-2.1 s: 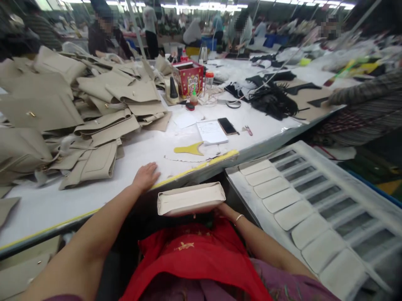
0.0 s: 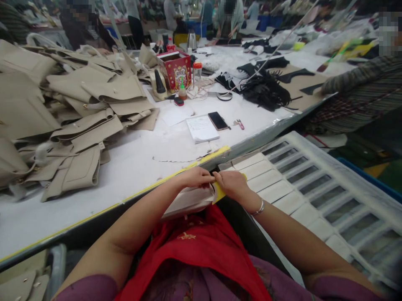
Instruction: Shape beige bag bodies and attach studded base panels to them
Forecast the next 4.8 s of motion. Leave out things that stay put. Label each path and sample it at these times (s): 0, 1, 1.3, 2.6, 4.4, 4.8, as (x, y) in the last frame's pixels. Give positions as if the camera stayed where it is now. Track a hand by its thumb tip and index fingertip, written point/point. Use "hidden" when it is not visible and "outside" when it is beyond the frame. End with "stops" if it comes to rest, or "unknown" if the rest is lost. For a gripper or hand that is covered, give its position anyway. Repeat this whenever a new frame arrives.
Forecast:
yellow forked scraper tool: (221, 189) (213, 189) (211, 190) (213, 196) (152, 182) (158, 183)
beige bag body: (190, 199) (189, 203) (187, 205) (176, 204) (189, 201) (189, 201)
left hand: (215, 177)/(210, 182) (206, 179)/(203, 188) (202, 184)/(196, 194) (203, 210)/(204, 177) (140, 204)/(154, 204) (143, 201)/(153, 200)
right hand: (216, 174)/(221, 178) (206, 179)/(210, 180) (197, 181)/(205, 183) (210, 186)/(213, 187) (137, 199)/(148, 192) (140, 197)/(151, 191)

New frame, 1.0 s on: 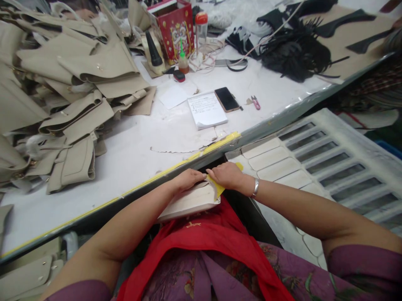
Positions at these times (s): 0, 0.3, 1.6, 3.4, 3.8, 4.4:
yellow forked scraper tool: (218, 184) (215, 185) (217, 192) (149, 176) (157, 178) (172, 193)
beige bag body: (190, 200) (188, 202) (176, 200) (190, 197) (190, 197) (184, 202)
left hand: (209, 176)/(205, 185) (203, 182)/(197, 191) (204, 209)/(206, 174) (138, 201)/(153, 199) (140, 198)/(152, 195) (144, 198)/(153, 193)
right hand: (209, 174)/(214, 174) (199, 177)/(208, 177) (213, 183)/(217, 182) (133, 198)/(145, 188) (136, 195)/(149, 186) (147, 196)/(164, 191)

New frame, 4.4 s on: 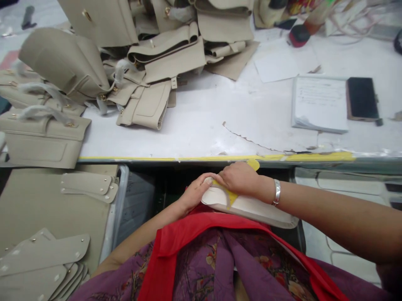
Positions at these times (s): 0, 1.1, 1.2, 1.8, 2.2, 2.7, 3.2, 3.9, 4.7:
yellow forked scraper tool: (232, 186) (238, 187) (237, 187) (238, 183) (264, 232) (207, 213) (205, 211) (200, 210) (202, 207)
beige bag body: (249, 205) (237, 201) (239, 202) (244, 202) (241, 198) (242, 202) (240, 202) (240, 199) (250, 197)
left hand: (212, 180)/(217, 178) (216, 172)/(219, 176) (220, 175)/(219, 177) (214, 180)/(217, 175) (194, 178)/(204, 172) (187, 173)/(208, 172) (187, 180)/(207, 172) (191, 177)/(207, 171) (201, 170)/(211, 173)
right hand: (212, 178)/(225, 180) (222, 172)/(232, 177) (221, 173)/(232, 177) (217, 174)/(232, 176) (248, 222)/(248, 223) (201, 212)/(200, 215) (203, 211)/(202, 217) (198, 206)/(197, 214) (203, 203)/(199, 209)

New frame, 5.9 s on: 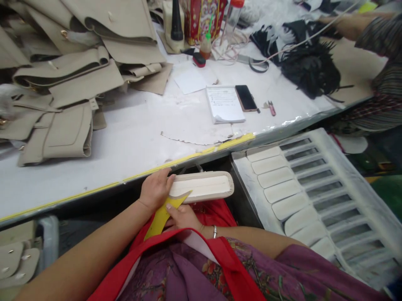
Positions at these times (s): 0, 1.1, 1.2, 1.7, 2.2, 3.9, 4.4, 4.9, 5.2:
yellow forked scraper tool: (163, 214) (175, 131) stops
beige bag body: (196, 186) (194, 195) (192, 194) (197, 195) (195, 201) (189, 199) stops
studded beige base panel: outside outside outside outside outside outside outside outside (121, 258)
left hand: (173, 175)/(171, 170) (159, 191)/(162, 184) (159, 190)/(161, 182) (167, 214)/(173, 179) (162, 220)/(171, 184) outside outside outside outside/(115, 285)
right hand: (164, 202)/(159, 207) (230, 180)/(221, 175) (227, 179)/(220, 174) (226, 205)/(220, 176) (224, 210)/(218, 183) unknown

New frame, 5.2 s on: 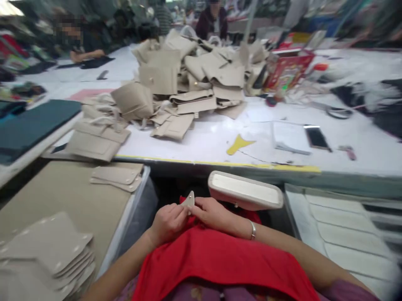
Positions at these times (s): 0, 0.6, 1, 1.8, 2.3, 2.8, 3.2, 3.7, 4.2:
studded beige base panel: (189, 203) (257, 198) (258, 182) (260, 183) (258, 183) (253, 181) (250, 181) (249, 180) (253, 184)
left hand: (186, 216)/(188, 211) (226, 199)/(222, 199) (233, 180)/(226, 180) (232, 181)/(223, 181) (233, 181)/(224, 181) (221, 173)/(215, 179) (220, 173)/(215, 178) (219, 176)/(211, 179) (277, 210)/(281, 185)
right hand: (190, 206)/(191, 213) (296, 211)/(289, 212) (291, 196)/(291, 205) (291, 197)/(292, 205) (289, 196)/(292, 204) (284, 195)/(286, 204) (282, 194)/(284, 203) (281, 193)/(286, 203) (287, 197)/(289, 204)

